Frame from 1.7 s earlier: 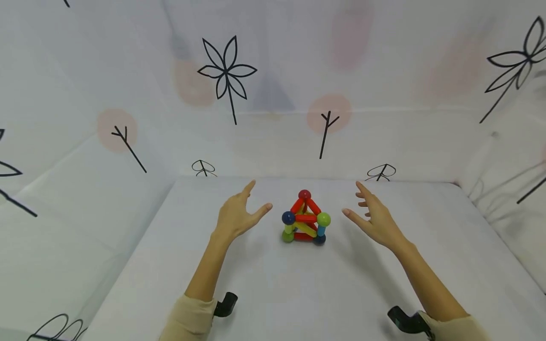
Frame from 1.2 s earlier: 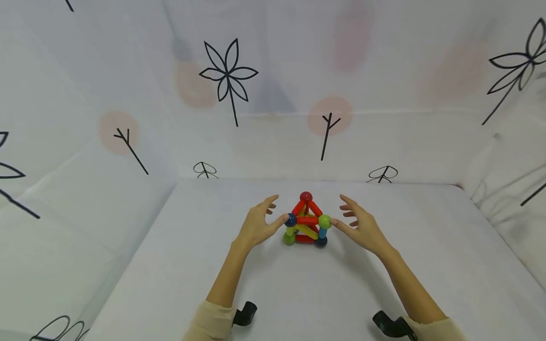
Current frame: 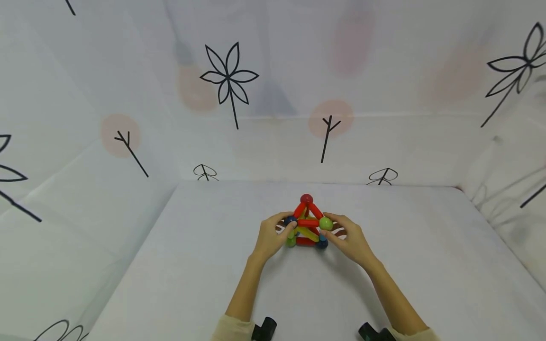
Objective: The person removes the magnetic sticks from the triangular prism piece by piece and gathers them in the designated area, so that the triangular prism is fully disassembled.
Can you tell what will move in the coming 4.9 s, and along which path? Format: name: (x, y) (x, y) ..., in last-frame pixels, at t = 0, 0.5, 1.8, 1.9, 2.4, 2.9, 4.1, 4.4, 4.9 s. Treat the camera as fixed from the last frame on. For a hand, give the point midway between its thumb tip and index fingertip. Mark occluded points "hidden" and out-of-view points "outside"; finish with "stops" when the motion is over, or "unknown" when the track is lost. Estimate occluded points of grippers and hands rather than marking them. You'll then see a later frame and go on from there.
left hand: (303, 220) (303, 220) (303, 220) (304, 220) (304, 221) (304, 221) (305, 221) (306, 220) (314, 207)

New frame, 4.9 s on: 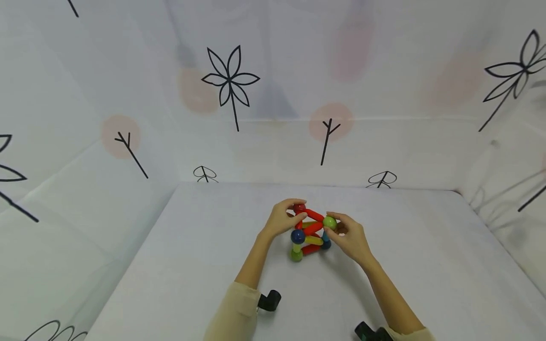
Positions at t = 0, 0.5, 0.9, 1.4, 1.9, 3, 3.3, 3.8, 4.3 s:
left hand: (314, 210) (324, 218) (325, 217) (324, 217) (324, 217) (324, 217) (323, 217) (324, 217) (329, 222)

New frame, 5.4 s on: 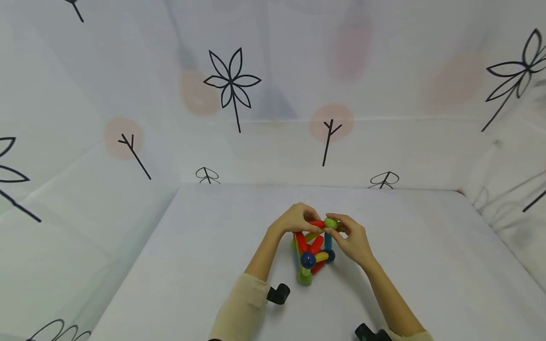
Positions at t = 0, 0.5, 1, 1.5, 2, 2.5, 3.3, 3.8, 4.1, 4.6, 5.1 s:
green magnetic ball: (331, 224) (332, 224) (333, 225) (335, 226) (334, 222) (343, 217) (348, 195) (345, 198) (344, 200) stops
left hand: (329, 229) (331, 229) (330, 228) (331, 229) (331, 230) (331, 229) (310, 223) stops
right hand: (335, 225) (338, 225) (337, 224) (338, 226) (338, 224) (349, 215) (357, 194) (355, 197) (353, 198) (359, 202) (348, 207)

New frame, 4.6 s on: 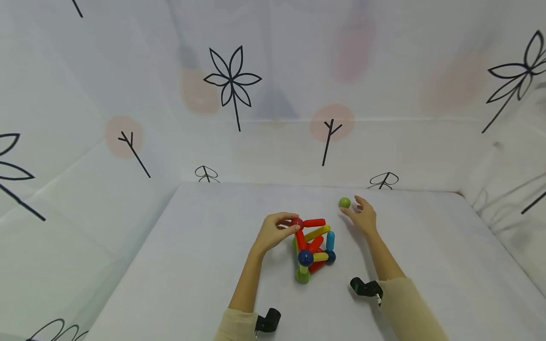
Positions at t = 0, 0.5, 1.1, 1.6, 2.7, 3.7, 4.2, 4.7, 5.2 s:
red magnetic stick: (314, 223) (314, 222) (314, 222) (315, 224) (333, 216) (363, 216) (373, 217) (375, 213) (377, 210)
right hand: (358, 203) (347, 207) (322, 222) (322, 224) (340, 217) (370, 216) (381, 216) (385, 214) (387, 211)

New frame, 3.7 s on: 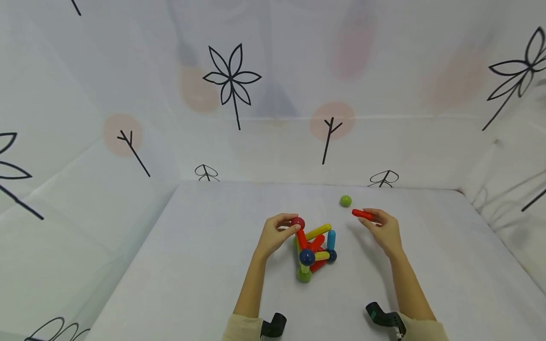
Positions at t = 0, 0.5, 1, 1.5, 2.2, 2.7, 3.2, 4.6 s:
red magnetic stick: (363, 214) (373, 215) (375, 212) (377, 209) (375, 204) stops
left hand: (306, 222) (306, 222) (306, 221) (306, 222) (306, 222) (306, 222) (306, 222) (314, 249)
right hand: (371, 214) (381, 215) (385, 212) (387, 209) (386, 205) (391, 204) (399, 203) (329, 230)

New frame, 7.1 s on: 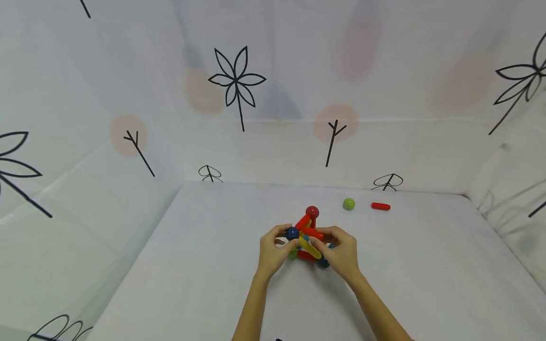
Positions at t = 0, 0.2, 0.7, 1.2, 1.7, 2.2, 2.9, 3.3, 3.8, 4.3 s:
red magnetic stick: (313, 233) (330, 224) (380, 219) (388, 221) (384, 214) stops
right hand: (323, 235) (339, 226) (390, 220) (400, 221) (397, 214) (399, 212) (404, 215) (373, 220) (341, 239) (332, 242)

